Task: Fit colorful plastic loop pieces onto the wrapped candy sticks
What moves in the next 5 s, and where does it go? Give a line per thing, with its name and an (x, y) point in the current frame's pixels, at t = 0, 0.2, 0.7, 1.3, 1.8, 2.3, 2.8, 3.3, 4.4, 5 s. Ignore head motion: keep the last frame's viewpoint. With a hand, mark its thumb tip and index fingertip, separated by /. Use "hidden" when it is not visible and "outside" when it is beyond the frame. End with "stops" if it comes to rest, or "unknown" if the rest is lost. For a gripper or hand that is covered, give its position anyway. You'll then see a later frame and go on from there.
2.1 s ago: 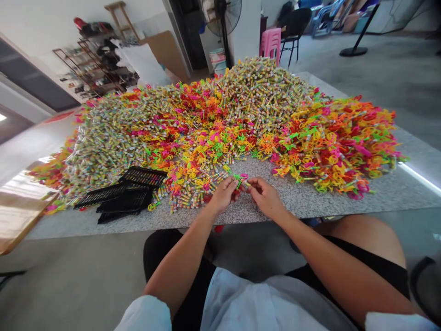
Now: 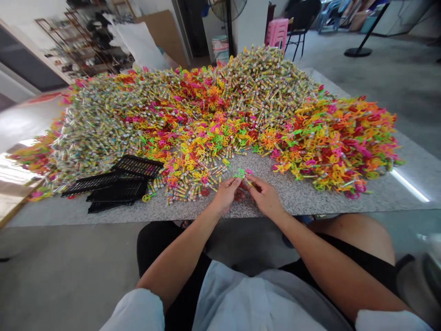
wrapped candy stick: hidden hidden hidden hidden (245, 164) (251, 182) stops
green plastic loop piece: hidden hidden hidden hidden hidden hidden hidden (221, 161) (243, 174) (241, 175)
left hand: (242, 180)/(243, 184) (244, 177)/(246, 183) (215, 160)/(217, 155) (229, 178)/(226, 171) (233, 177)/(228, 171) (236, 155)/(229, 148) (226, 144)/(217, 126) (220, 166)/(226, 156) (245, 179)/(244, 178) (242, 179)/(242, 182)
right hand: (250, 186)/(245, 177) (250, 186)/(245, 176) (264, 153)/(263, 148) (223, 162)/(225, 162) (241, 165)/(242, 169) (251, 184)/(253, 182) (250, 184)/(251, 182) (249, 184)/(251, 182) (252, 180)/(252, 179) (253, 179)/(250, 182)

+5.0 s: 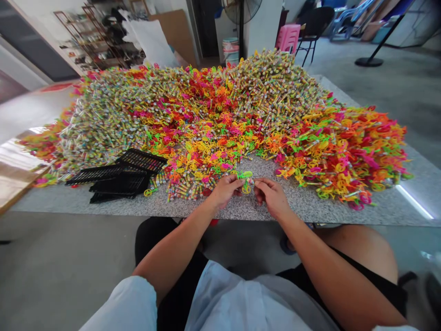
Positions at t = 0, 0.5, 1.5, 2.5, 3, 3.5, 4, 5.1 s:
green plastic loop piece: (245, 177) (246, 182) (253, 172) hidden hidden hidden hidden hidden
wrapped candy stick: hidden hidden hidden hidden (258, 172) (255, 176) (264, 177) (259, 186)
yellow plastic loop piece: hidden hidden hidden hidden (221, 160) (239, 173) (250, 173) (249, 177)
left hand: (246, 181)/(244, 184) (246, 185)/(241, 191) (251, 181)/(252, 188) (218, 166)/(221, 155) (225, 161)/(226, 153) (239, 179)/(236, 170) (250, 179)/(247, 173) (249, 184)/(248, 184)
right hand: (257, 182)/(253, 184) (254, 188)/(256, 196) (258, 178)/(255, 179) (229, 171)/(228, 169) (254, 173)/(256, 172) (261, 174)/(259, 176) (260, 177)/(261, 175) (257, 179)/(259, 185)

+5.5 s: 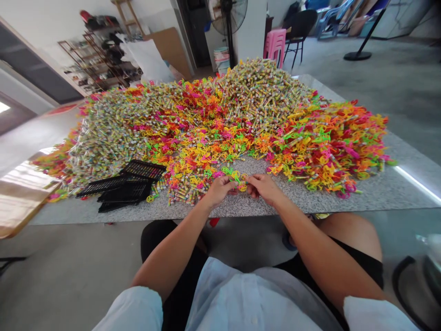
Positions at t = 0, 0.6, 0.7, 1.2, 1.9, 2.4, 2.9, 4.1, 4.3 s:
wrapped candy stick: (247, 183) (247, 185) (247, 183) (248, 183) (282, 151) hidden hidden hidden hidden
yellow plastic loop piece: (237, 177) (238, 180) (238, 179) (237, 179) (273, 149) hidden hidden hidden hidden
wrapped candy stick: hidden hidden hidden hidden hidden hidden (242, 160) (241, 176) (243, 177)
pink plastic loop piece: hidden hidden hidden hidden (245, 183) (230, 180) (215, 178) (230, 174) (230, 174)
left hand: (239, 183)/(237, 184) (240, 186)/(237, 188) (241, 187)/(239, 186) (241, 180)/(241, 187) (230, 173)/(231, 172) (249, 189)/(244, 184) (220, 180)/(219, 182) (233, 173)/(235, 181) (233, 173)/(234, 181)
right hand: (245, 177)/(248, 186) (246, 178)/(248, 186) (244, 181)/(246, 184) (244, 188)/(245, 184) (275, 156)/(276, 152) (246, 167)/(244, 165) (242, 163)/(243, 164) (246, 171)/(246, 177) (247, 171)/(246, 176)

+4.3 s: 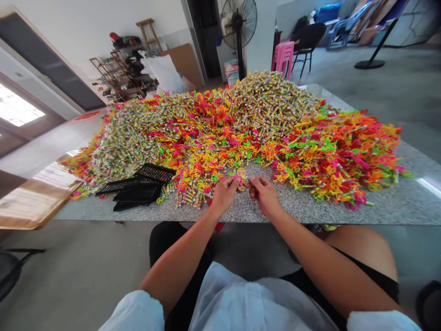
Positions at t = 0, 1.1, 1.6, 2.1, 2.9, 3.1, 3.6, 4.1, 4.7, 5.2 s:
wrapped candy stick: (249, 183) (246, 184) (247, 184) (289, 149) hidden hidden hidden hidden hidden hidden
wrapped candy stick: hidden hidden hidden hidden hidden (252, 176) (254, 188) (253, 184) (254, 179) (253, 180)
yellow plastic loop piece: hidden hidden hidden hidden hidden hidden hidden (233, 178) (247, 171) (249, 170)
left hand: (240, 178)/(241, 186) (238, 179)/(238, 185) (239, 178)/(239, 183) (224, 173)/(225, 166) (221, 180)/(225, 177) (224, 178)/(227, 174) (234, 181)/(238, 178) (233, 181)/(236, 172) (244, 175)/(242, 169) (244, 174)/(244, 174)
right hand: (253, 177)/(252, 181) (249, 180)/(248, 184) (246, 185)/(242, 183) (281, 160)/(282, 152) (240, 171)/(243, 171) (249, 180)/(251, 180) (252, 189)/(252, 188) (251, 184)/(253, 183) (254, 180)/(253, 177) (253, 179)/(251, 177)

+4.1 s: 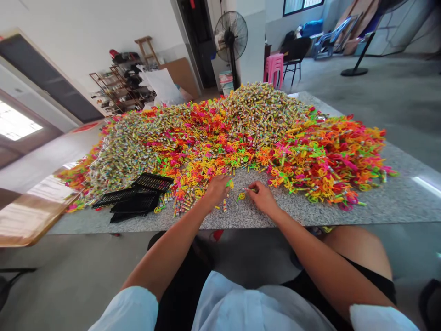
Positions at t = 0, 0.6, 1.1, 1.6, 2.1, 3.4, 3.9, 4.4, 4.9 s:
yellow plastic loop piece: (230, 185) (243, 177) (244, 176) (242, 178) (243, 180) (241, 179) hidden hidden hidden
yellow plastic loop piece: hidden hidden hidden hidden hidden hidden hidden (197, 165) (212, 184)
left hand: (230, 187)/(233, 178) (240, 181)/(238, 176) (240, 180)/(240, 180) (238, 180)/(238, 182) (239, 181)/(239, 184) (236, 183)/(239, 187) (213, 173)/(212, 167) (198, 163)/(197, 166) (219, 186)/(216, 185)
right hand: (247, 189)/(249, 189) (249, 186)/(249, 182) (248, 184)/(247, 183) (248, 187)/(247, 183) (246, 186)/(245, 185) (247, 183)/(245, 182) (242, 186)/(238, 184) (231, 174)/(234, 172) (230, 186)/(232, 184)

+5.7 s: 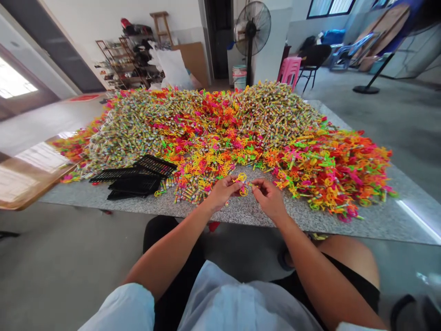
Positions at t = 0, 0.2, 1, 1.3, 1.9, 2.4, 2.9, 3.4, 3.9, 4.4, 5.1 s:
wrapped candy stick: (253, 185) (255, 186) (253, 188) (252, 188) (251, 189) (249, 191) (301, 145) hidden hidden hidden hidden
yellow plastic loop piece: (242, 178) (244, 181) (246, 182) (245, 181) (247, 180) (245, 184) (292, 144) hidden hidden hidden hidden
wrapped candy stick: hidden hidden hidden hidden hidden hidden hidden hidden (244, 172) (248, 175) (256, 180)
orange plastic loop piece: hidden hidden hidden hidden hidden hidden hidden hidden (214, 160) (241, 172) (248, 177)
left hand: (243, 184)/(241, 180) (244, 184)/(238, 174) (242, 181)/(241, 168) (242, 180)/(240, 167) (240, 184)/(241, 184) (243, 189)/(242, 192) (224, 171)/(225, 167) (223, 171)/(221, 169) (216, 161)/(217, 157) (240, 168)/(237, 168) (250, 175)/(247, 178)
right hand: (254, 187)/(252, 184) (258, 187)/(256, 185) (254, 189)/(253, 187) (254, 190)/(251, 187) (251, 191)/(246, 185) (251, 197)/(244, 190) (285, 155)/(284, 149) (236, 174)/(232, 169) (245, 176)/(243, 174) unknown

